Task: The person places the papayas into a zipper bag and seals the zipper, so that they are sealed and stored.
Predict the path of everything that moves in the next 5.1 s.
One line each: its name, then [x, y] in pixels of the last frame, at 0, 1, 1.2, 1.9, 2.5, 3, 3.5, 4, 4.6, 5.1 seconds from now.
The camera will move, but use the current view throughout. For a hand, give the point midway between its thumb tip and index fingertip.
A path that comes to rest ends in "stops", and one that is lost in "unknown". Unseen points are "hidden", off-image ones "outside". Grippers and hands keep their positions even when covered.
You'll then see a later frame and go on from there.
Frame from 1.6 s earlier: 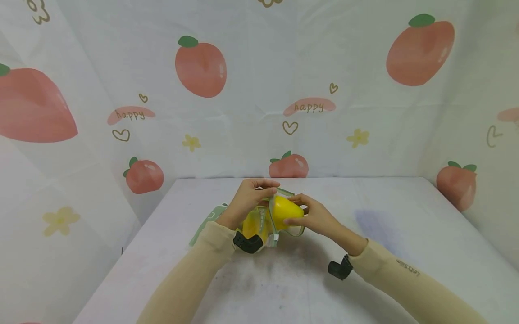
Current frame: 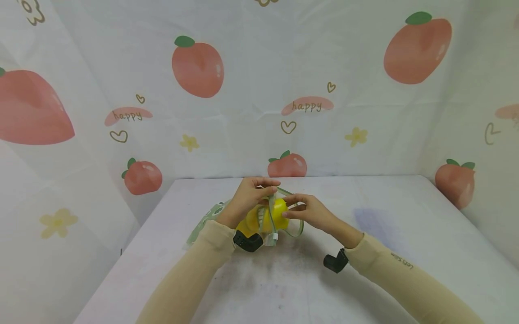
left hand: [277, 188] [276, 187] [276, 187] [274, 186] [274, 186] [274, 187] [275, 187] [275, 188] [260, 191] [268, 246]
right hand: [280, 209] [278, 218] [278, 220] [278, 218] [280, 212] [285, 215] [279, 247] [271, 243] stops

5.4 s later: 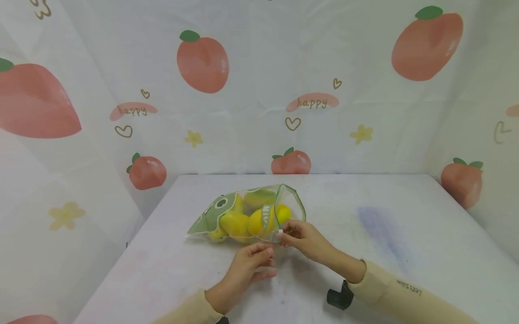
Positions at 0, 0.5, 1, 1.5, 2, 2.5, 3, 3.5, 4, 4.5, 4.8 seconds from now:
left hand: [273, 250] [270, 241] [270, 237] [273, 238] [274, 239] [279, 242] [275, 242] [276, 245] [276, 241] stops
right hand: [277, 239] [277, 239] [277, 240] [279, 237] [277, 230] [285, 211] [287, 201] [287, 204] [286, 200] [285, 203] [284, 205]

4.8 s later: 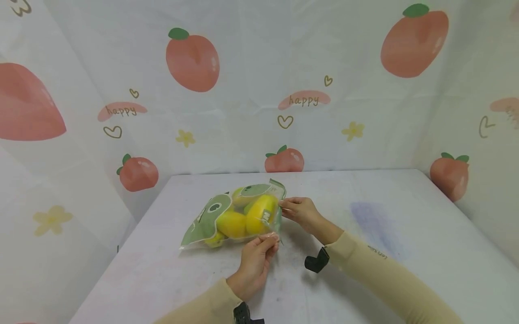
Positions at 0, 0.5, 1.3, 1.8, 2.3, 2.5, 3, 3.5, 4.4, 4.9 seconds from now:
left hand: [275, 239] [276, 240] [274, 237] [274, 237] [276, 238] [281, 239] [289, 241] [287, 240] stops

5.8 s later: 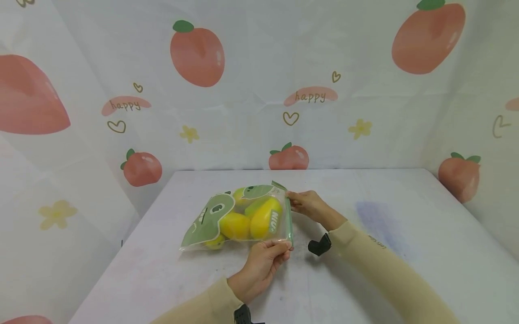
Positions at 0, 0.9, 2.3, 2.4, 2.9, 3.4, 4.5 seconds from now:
clear zipper bag with green cartoon print: [241, 217] [241, 215] [250, 220] [253, 221] [256, 224] [259, 223] [267, 223]
yellow papaya: [265, 219] [265, 216] [271, 222] [275, 224] [278, 229] [281, 231] [288, 232]
left hand: [290, 244] [288, 243] [294, 257] [297, 258] [303, 267] [301, 270] [269, 225]

